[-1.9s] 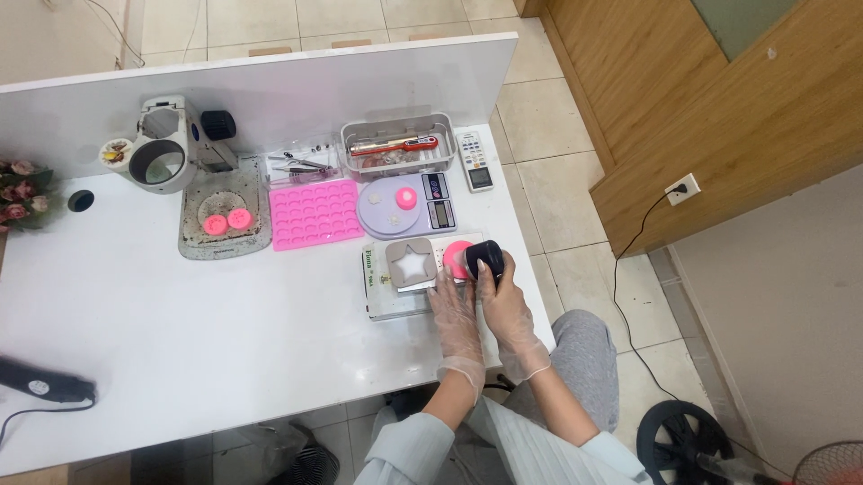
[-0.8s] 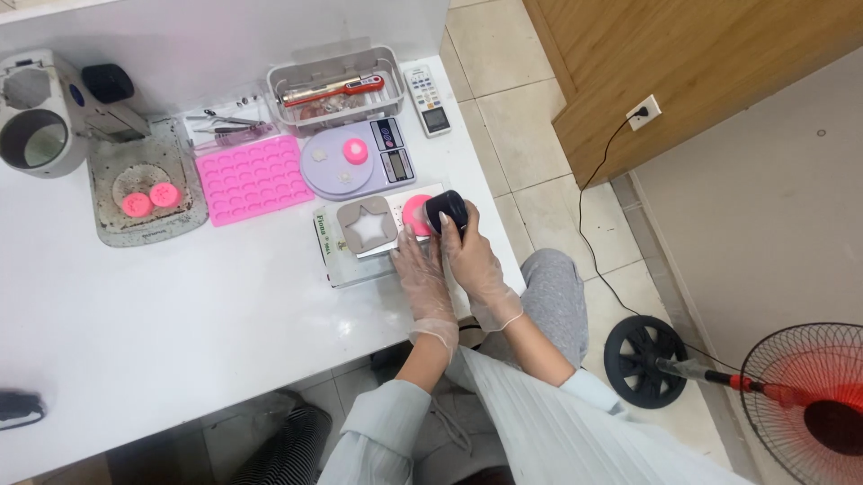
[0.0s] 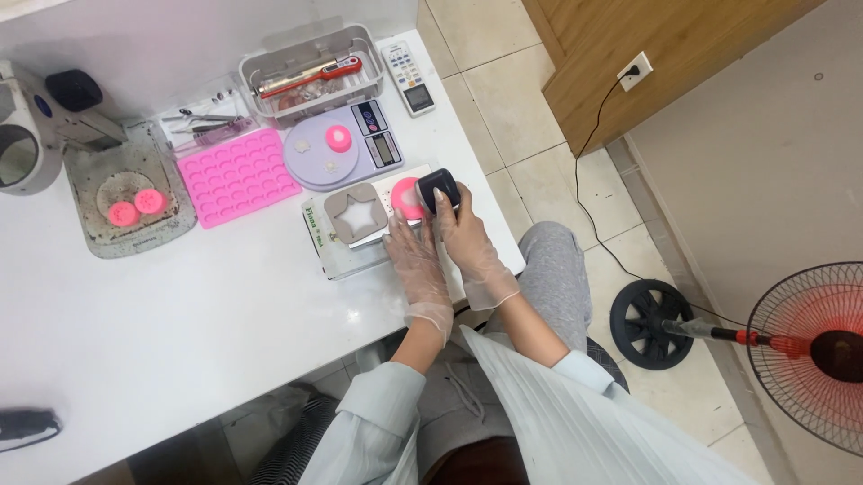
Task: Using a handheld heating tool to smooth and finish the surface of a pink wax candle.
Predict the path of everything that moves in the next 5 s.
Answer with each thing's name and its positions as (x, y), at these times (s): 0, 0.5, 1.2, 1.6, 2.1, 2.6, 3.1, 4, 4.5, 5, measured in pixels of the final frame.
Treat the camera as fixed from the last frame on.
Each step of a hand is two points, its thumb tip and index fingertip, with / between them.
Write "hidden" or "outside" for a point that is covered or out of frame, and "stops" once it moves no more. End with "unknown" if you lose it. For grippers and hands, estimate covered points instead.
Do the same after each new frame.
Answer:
black handheld heating tool: (438, 193) (440, 193) (491, 193) (488, 200) (470, 200) (468, 199) (444, 187) stops
left hand: (427, 250)/(424, 210) (429, 250)/(425, 212) (406, 218)/(424, 171) (406, 215)/(424, 177) (429, 199)/(405, 167) (440, 193)/(390, 169) (435, 254)/(411, 202) (423, 250)/(416, 203) (415, 250)/(413, 205) (411, 252)/(412, 206)
right hand: (440, 196)/(456, 184) (440, 196)/(462, 183) (501, 180)/(485, 193) (497, 186)/(483, 199) (479, 187)/(463, 208) (477, 185)/(463, 206) (451, 175)/(439, 197) (442, 180)/(435, 189) (439, 183)/(440, 181) (441, 183)/(440, 181)

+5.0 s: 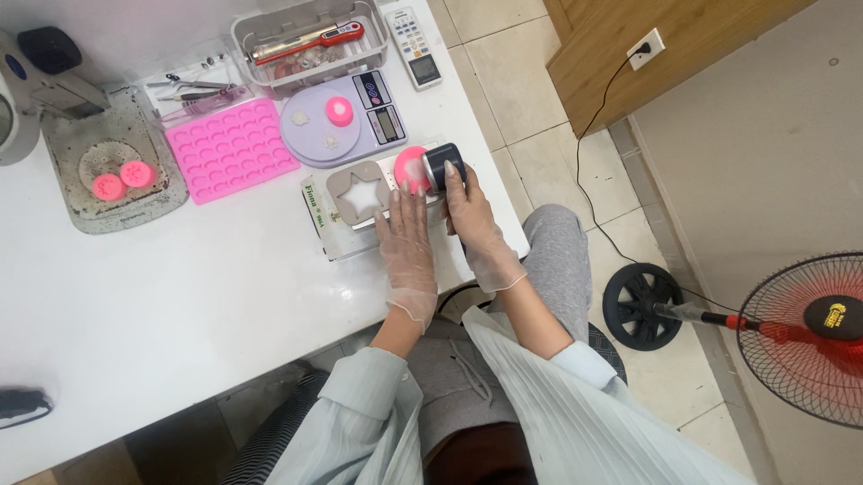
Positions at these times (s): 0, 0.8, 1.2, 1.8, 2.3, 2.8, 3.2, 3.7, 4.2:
left hand: (415, 239)/(418, 191) (416, 244)/(417, 193) (416, 243)/(417, 193) (416, 244)/(418, 194) (456, 241)/(418, 191) (470, 259)/(417, 189) (464, 266)/(417, 191) (453, 262)/(417, 183) (444, 253)/(418, 187)
right hand: (450, 168)/(447, 165) (452, 168)/(448, 167) (451, 169)/(448, 167) (451, 170)/(447, 169) (450, 168)/(448, 168) (451, 161)/(443, 175) stops

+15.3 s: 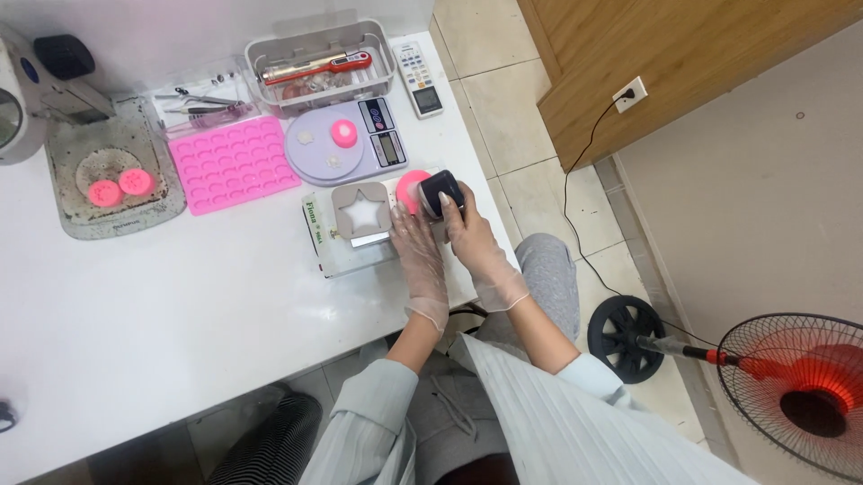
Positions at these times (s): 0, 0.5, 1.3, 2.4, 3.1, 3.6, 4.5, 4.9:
black handheld heating tool: (441, 195) (443, 194) (444, 193) (445, 193) (453, 192) (466, 203) stops
left hand: (425, 245)/(416, 206) (430, 241)/(419, 204) (429, 240)/(419, 204) (427, 244)/(418, 203) (436, 239)/(409, 194) (419, 202)/(414, 159) (387, 218)/(358, 204) outside
right hand: (444, 199)/(455, 183) (448, 195)/(455, 183) (449, 194)/(456, 182) (450, 195)/(456, 182) (461, 185)/(448, 193) (477, 193)/(458, 209) (482, 182)/(459, 206) (478, 176)/(452, 196)

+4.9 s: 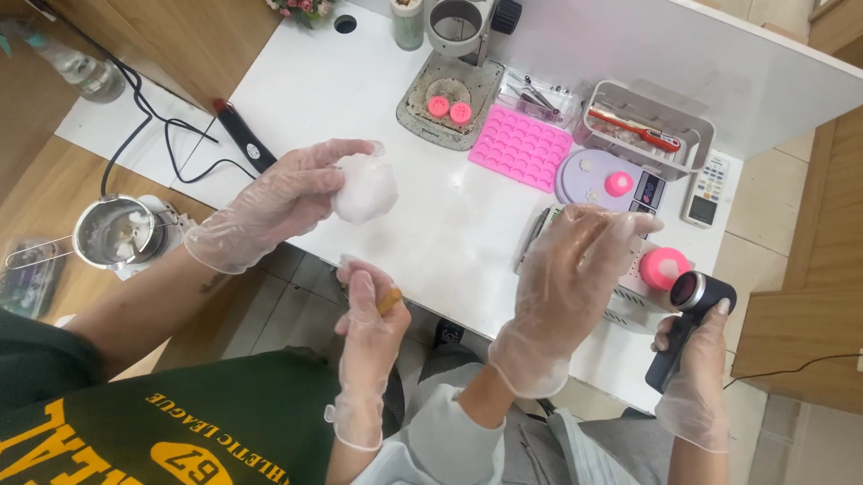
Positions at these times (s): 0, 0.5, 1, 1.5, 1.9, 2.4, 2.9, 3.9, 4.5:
black handheld heating tool: (696, 310) (690, 304) (690, 297) (692, 302) (697, 301) (694, 301) (660, 391) (715, 296) (711, 298)
left hand: (340, 174)/(372, 149) (239, 251)/(243, 244) (187, 244)/(180, 227) (151, 255)/(154, 236) (225, 231)/(217, 219) (286, 223)/(293, 204) (522, 288)/(513, 258) (642, 317)/(667, 272) (666, 291)/(679, 249)
right hand: (731, 303)/(683, 300) (722, 294)/(670, 296) (724, 285)/(670, 289) (726, 294)/(676, 295) (730, 294)/(679, 299) (723, 293)/(674, 297) (306, 383)/(250, 328) (740, 296)/(687, 298) (740, 296)/(687, 300)

